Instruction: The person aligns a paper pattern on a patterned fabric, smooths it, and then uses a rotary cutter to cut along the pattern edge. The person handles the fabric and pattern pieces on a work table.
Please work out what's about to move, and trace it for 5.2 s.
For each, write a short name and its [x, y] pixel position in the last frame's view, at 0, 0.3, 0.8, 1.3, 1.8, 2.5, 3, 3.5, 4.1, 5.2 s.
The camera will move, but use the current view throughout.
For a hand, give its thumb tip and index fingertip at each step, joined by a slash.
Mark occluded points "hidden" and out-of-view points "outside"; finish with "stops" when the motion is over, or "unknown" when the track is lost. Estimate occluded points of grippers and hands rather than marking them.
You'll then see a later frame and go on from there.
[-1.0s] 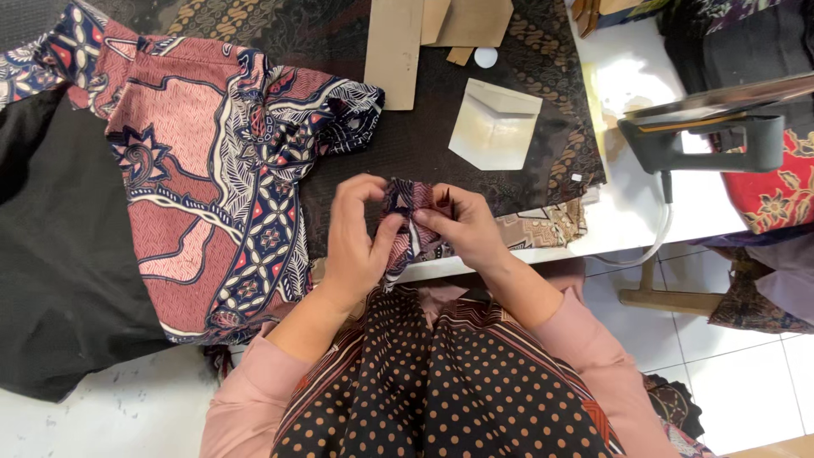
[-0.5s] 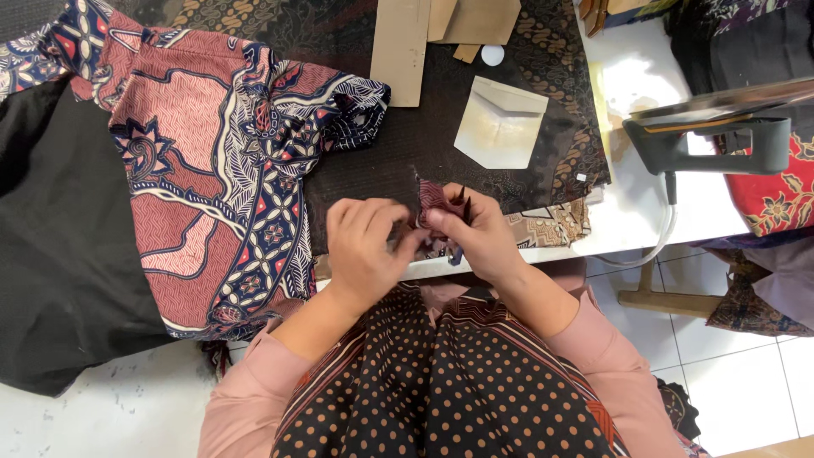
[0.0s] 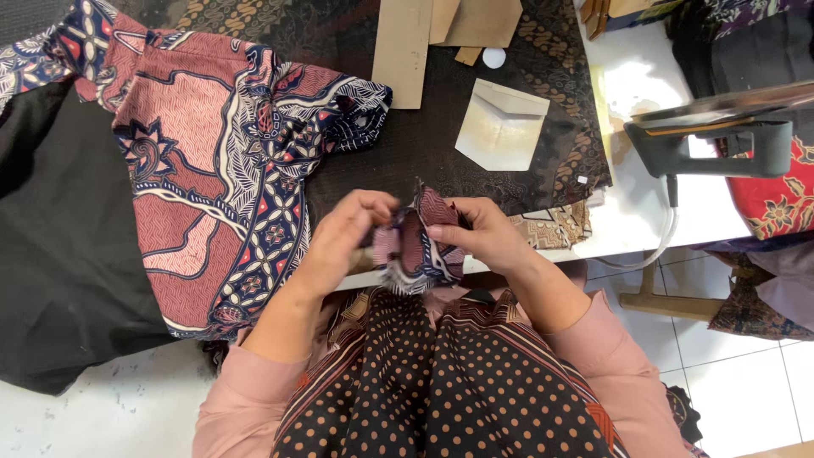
small pink and navy batik fabric piece: [418, 244] [424, 250] [421, 194] [393, 212] [389, 215] [363, 213] [403, 212] [455, 196] [421, 170] [431, 170]
dark gray clothes iron: [717, 132] [717, 132] [717, 132] [717, 132] [717, 132] [717, 132] [717, 132] [717, 132] [717, 132] [594, 128]
small thread snips: [460, 216] [466, 219] [476, 223] [489, 229] [465, 216] [487, 195] hidden hidden hidden [549, 38]
left hand: [370, 204]/[378, 212] [403, 217]/[408, 212] [371, 224]/[397, 238] [389, 222]/[382, 243] [405, 235]/[397, 252] [353, 212]/[353, 209] [370, 213]/[358, 196] [371, 182]/[370, 161] [435, 113]/[421, 95] [389, 149]/[374, 118]
right hand: [433, 231]/[430, 228] [432, 233]/[421, 225] [431, 235]/[422, 224] [446, 216]/[455, 205] [440, 208]/[437, 208] [469, 194]/[472, 175] [452, 210]/[443, 197] [467, 158]/[464, 169] [530, 20]/outside [575, 153]/[601, 138]

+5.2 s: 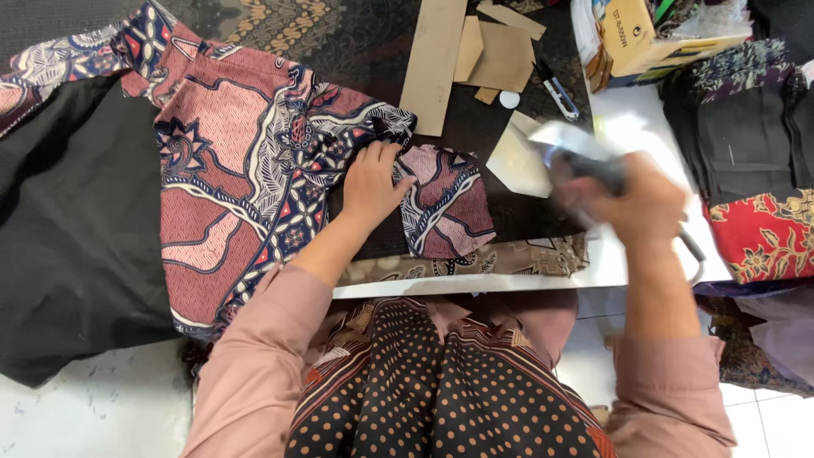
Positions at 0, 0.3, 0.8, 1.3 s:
small pink and navy batik fabric piece: [445, 201] [431, 214] [432, 199] [432, 199]
dark gray clothes iron: [595, 168] [484, 200] [416, 198] [489, 183]
left hand: [408, 180]/[398, 152] [394, 167]/[387, 164] [367, 140]/[364, 130] [436, 244]/[428, 195]
right hand: [576, 191]/[599, 179] [454, 197]/[489, 180] [395, 213]/[420, 192] [465, 175]/[501, 165]

